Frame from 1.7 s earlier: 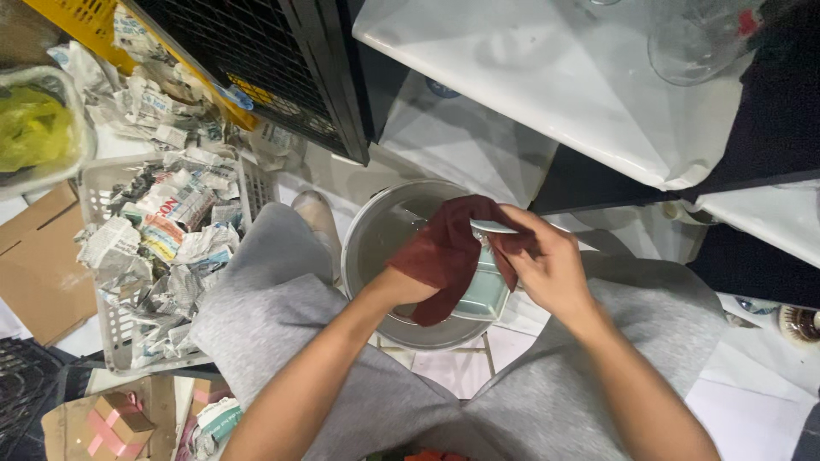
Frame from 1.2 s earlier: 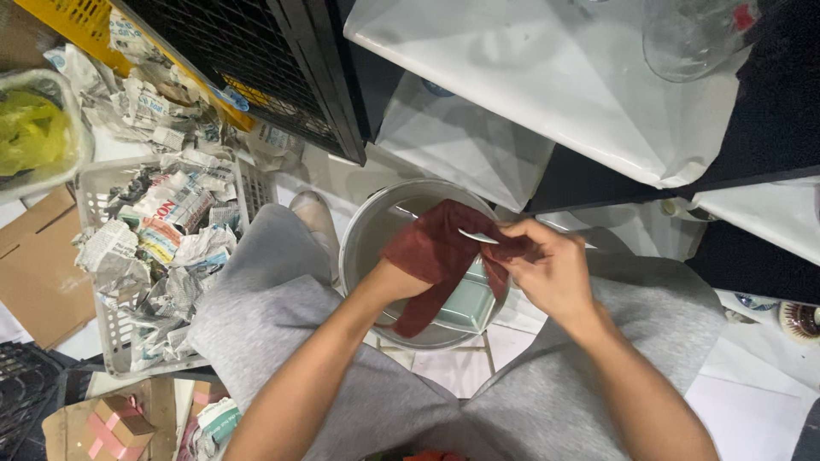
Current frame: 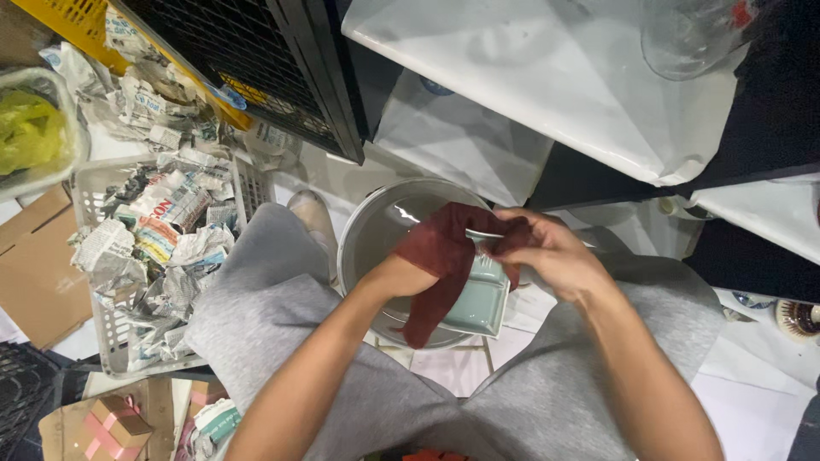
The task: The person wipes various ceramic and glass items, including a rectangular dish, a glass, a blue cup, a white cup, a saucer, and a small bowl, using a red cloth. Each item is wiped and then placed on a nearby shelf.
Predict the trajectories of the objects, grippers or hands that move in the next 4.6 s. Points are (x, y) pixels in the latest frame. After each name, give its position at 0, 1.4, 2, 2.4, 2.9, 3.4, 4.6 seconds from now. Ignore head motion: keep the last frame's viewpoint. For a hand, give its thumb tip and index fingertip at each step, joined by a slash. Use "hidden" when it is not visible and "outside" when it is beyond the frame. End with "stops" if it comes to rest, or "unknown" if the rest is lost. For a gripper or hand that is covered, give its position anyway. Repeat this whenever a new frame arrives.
dark red cloth: (442, 256) (422, 234) (417, 222) (430, 234) (435, 248) (457, 291) (457, 263)
pale green rectangular divided dish: (478, 282) (463, 245) (482, 236) (481, 228) (500, 229) (505, 263) (501, 250)
left hand: (469, 249)/(482, 217) (447, 224)/(446, 197) (447, 241)/(446, 202) (443, 222)/(444, 208) (475, 250)/(460, 201) (477, 282)/(492, 262) (483, 259)/(486, 218)
right hand: (499, 255)/(492, 218) (467, 265)/(464, 252) (517, 223)/(505, 207) (537, 212)/(521, 180) (560, 213)/(545, 179) (529, 211)/(495, 203) (542, 177)/(490, 193)

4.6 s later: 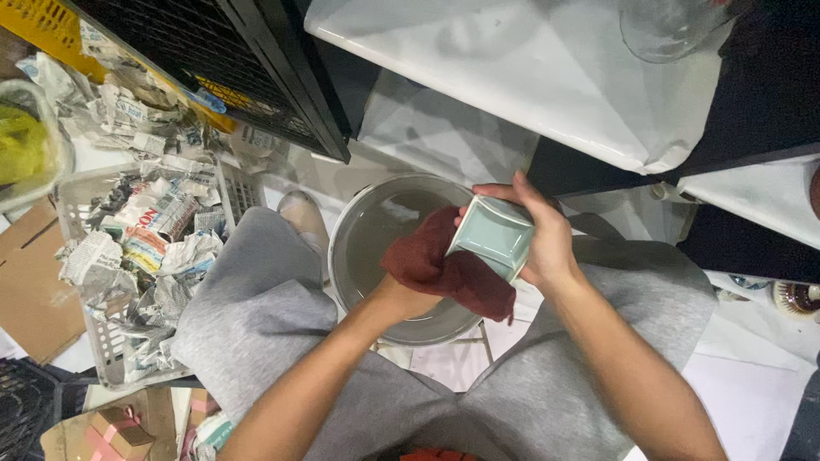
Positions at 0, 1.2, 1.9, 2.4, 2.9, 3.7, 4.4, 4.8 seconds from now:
dark red cloth: (442, 265) (472, 287) (400, 220) (406, 241) (388, 231) (392, 227) (413, 272) (432, 299)
pale green rectangular divided dish: (487, 250) (475, 259) (418, 191) (445, 199) (465, 226) (458, 240) (478, 279) (494, 291)
left hand: (468, 259)/(469, 218) (477, 266)/(478, 249) (408, 207)/(402, 191) (425, 230)/(431, 219) (418, 219)/(420, 186) (413, 207)/(415, 175) (433, 268)/(426, 257) (451, 294)/(457, 279)
right hand: (524, 174)/(475, 192) (497, 191)/(455, 200) (471, 255)/(476, 245) (485, 234)/(491, 215) (517, 228)/(515, 213) (496, 237)/(493, 229) (505, 249)/(497, 249) (502, 251)/(494, 264)

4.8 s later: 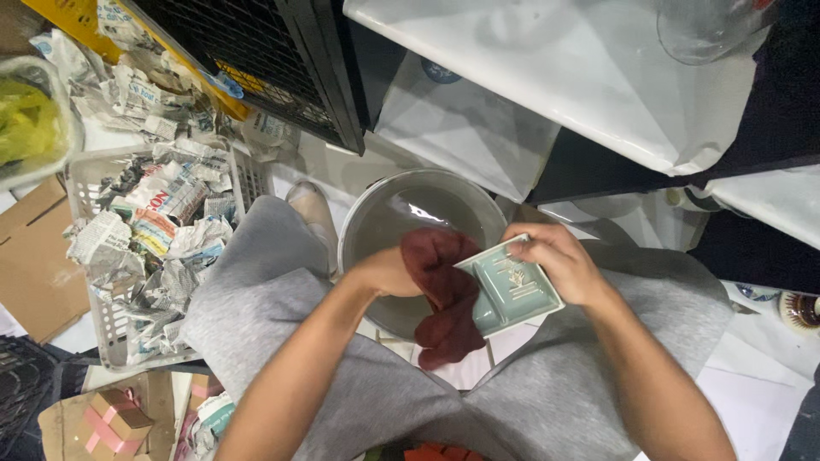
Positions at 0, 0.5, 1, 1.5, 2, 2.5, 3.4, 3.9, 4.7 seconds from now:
dark red cloth: (443, 292) (448, 286) (426, 286) (442, 289) (445, 324) (406, 228) (430, 229) (423, 236) (437, 225)
pale green rectangular divided dish: (505, 287) (498, 285) (492, 287) (499, 292) (506, 282) (466, 215) (469, 192) (508, 207) outside
left hand: (463, 288)/(469, 274) (475, 289)/(465, 267) (439, 283)/(466, 260) (461, 294)/(455, 297) (453, 250)/(499, 272) (383, 201)/(425, 195) (452, 222)/(444, 199) (430, 222)/(424, 195) (447, 213)/(450, 194)
right hand: (514, 247)/(504, 260) (503, 251)/(498, 260) (505, 252)/(499, 259) (512, 256)/(501, 261) (533, 245)/(513, 243) (515, 199)/(493, 215) (513, 218)/(515, 199) (551, 227)/(559, 193) outside

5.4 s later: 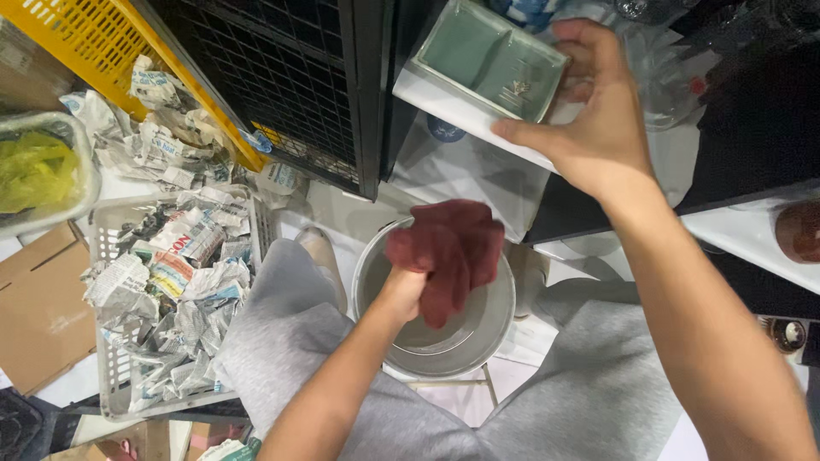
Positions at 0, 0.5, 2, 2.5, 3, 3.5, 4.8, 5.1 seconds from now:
dark red cloth: (448, 251) (426, 246) (424, 243) (440, 274) (430, 255) (400, 231) (435, 268) (454, 269)
pale green rectangular divided dish: (491, 63) (476, 76) stops
tall clear drinking glass: hidden hidden (531, 165) (453, 240) (443, 245) (437, 258) (479, 253) (486, 245)
left hand: (452, 249)/(455, 236) (445, 246)/(451, 236) (437, 238)/(450, 241) (435, 235)/(460, 241) (418, 225)/(448, 234) (419, 222)/(413, 200) (427, 247)/(454, 234) (481, 275)/(461, 228)
right hand: (501, 129)/(562, 28) (501, 121)/(565, 49) (495, 178)/(523, 145) (465, 275)/(481, 242) (457, 286)/(474, 255) (463, 268)/(443, 270) (453, 302)/(505, 219) (468, 282)/(525, 226)

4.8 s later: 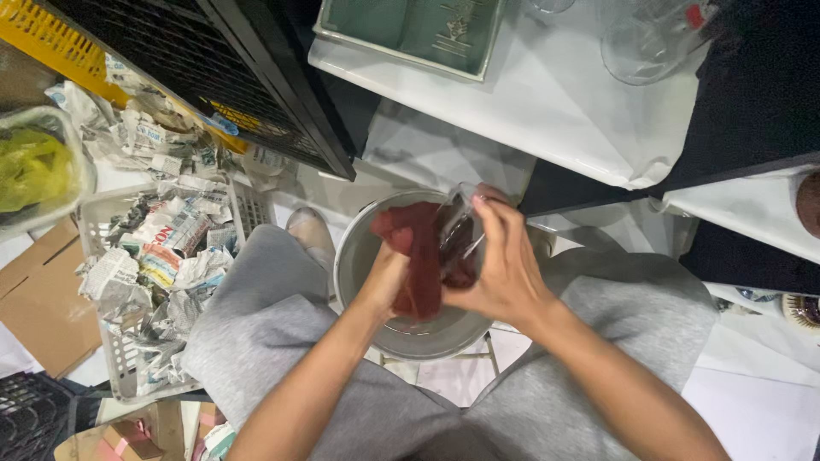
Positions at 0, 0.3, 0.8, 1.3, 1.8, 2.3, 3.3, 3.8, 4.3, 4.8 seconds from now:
dark red cloth: (415, 252) (434, 253) (408, 285) (412, 250) (380, 228) (413, 283) (405, 237) (432, 247) (429, 246) (431, 265)
tall clear drinking glass: (460, 234) (467, 225) (436, 277) (432, 236) (471, 230) (458, 262) (436, 221) (449, 242) (446, 238) (458, 258)
left hand: (402, 231)/(437, 214) (462, 259)/(441, 207) (412, 234)/(455, 240) (395, 225)/(411, 215) (429, 243)/(418, 229) (423, 314)/(442, 276) (399, 226)/(413, 228) (426, 245)/(432, 233) (424, 239)/(428, 229) (420, 246)/(432, 236)
right hand: (434, 289)/(482, 197) (451, 267)/(505, 203) (429, 343)/(443, 226) (434, 300)/(455, 241) (510, 253)/(506, 202) (483, 298)/(478, 234) (450, 275)/(459, 235) (457, 248)/(470, 208) (470, 234)/(471, 209) (469, 304)/(479, 232)

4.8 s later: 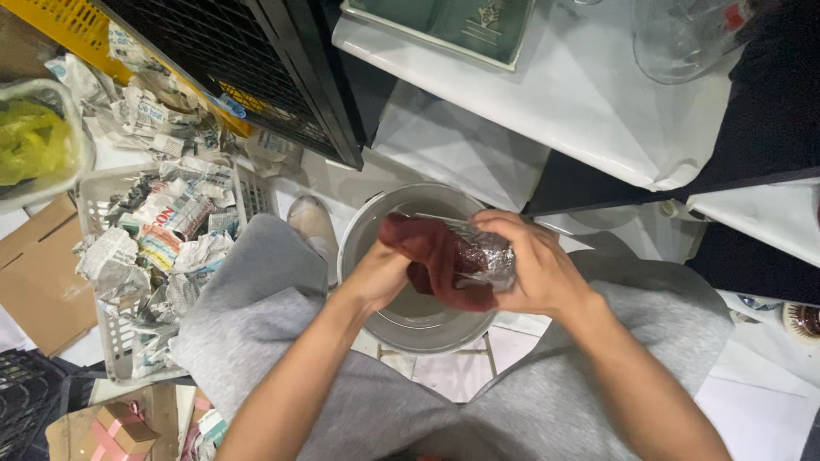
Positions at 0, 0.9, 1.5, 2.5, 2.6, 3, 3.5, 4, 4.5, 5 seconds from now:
dark red cloth: (433, 257) (425, 252) (417, 246) (410, 256) (413, 257) (407, 256) (413, 256) (421, 254) (382, 200) (407, 223)
tall clear drinking glass: (461, 251) (461, 243) (455, 239) (454, 241) (457, 243) (452, 236) (456, 254) (459, 250) (482, 229) (454, 220)
left hand: (423, 239)/(435, 229) (459, 283)/(468, 254) (423, 231)/(436, 223) (428, 275)/(439, 256) (432, 280)/(441, 261) (429, 268)/(437, 249) (447, 289)/(446, 251) (419, 225)/(434, 232) (366, 201)/(377, 184) (402, 218)/(427, 215)
right hand: (472, 297)/(485, 225) (506, 216)/(480, 234) (468, 276)/(464, 236) (484, 267)/(482, 219) (488, 247)/(477, 221) (475, 274)/(480, 214) (495, 235)/(476, 257) (483, 278)/(451, 256) (511, 262)/(506, 212) (446, 259)/(482, 216)

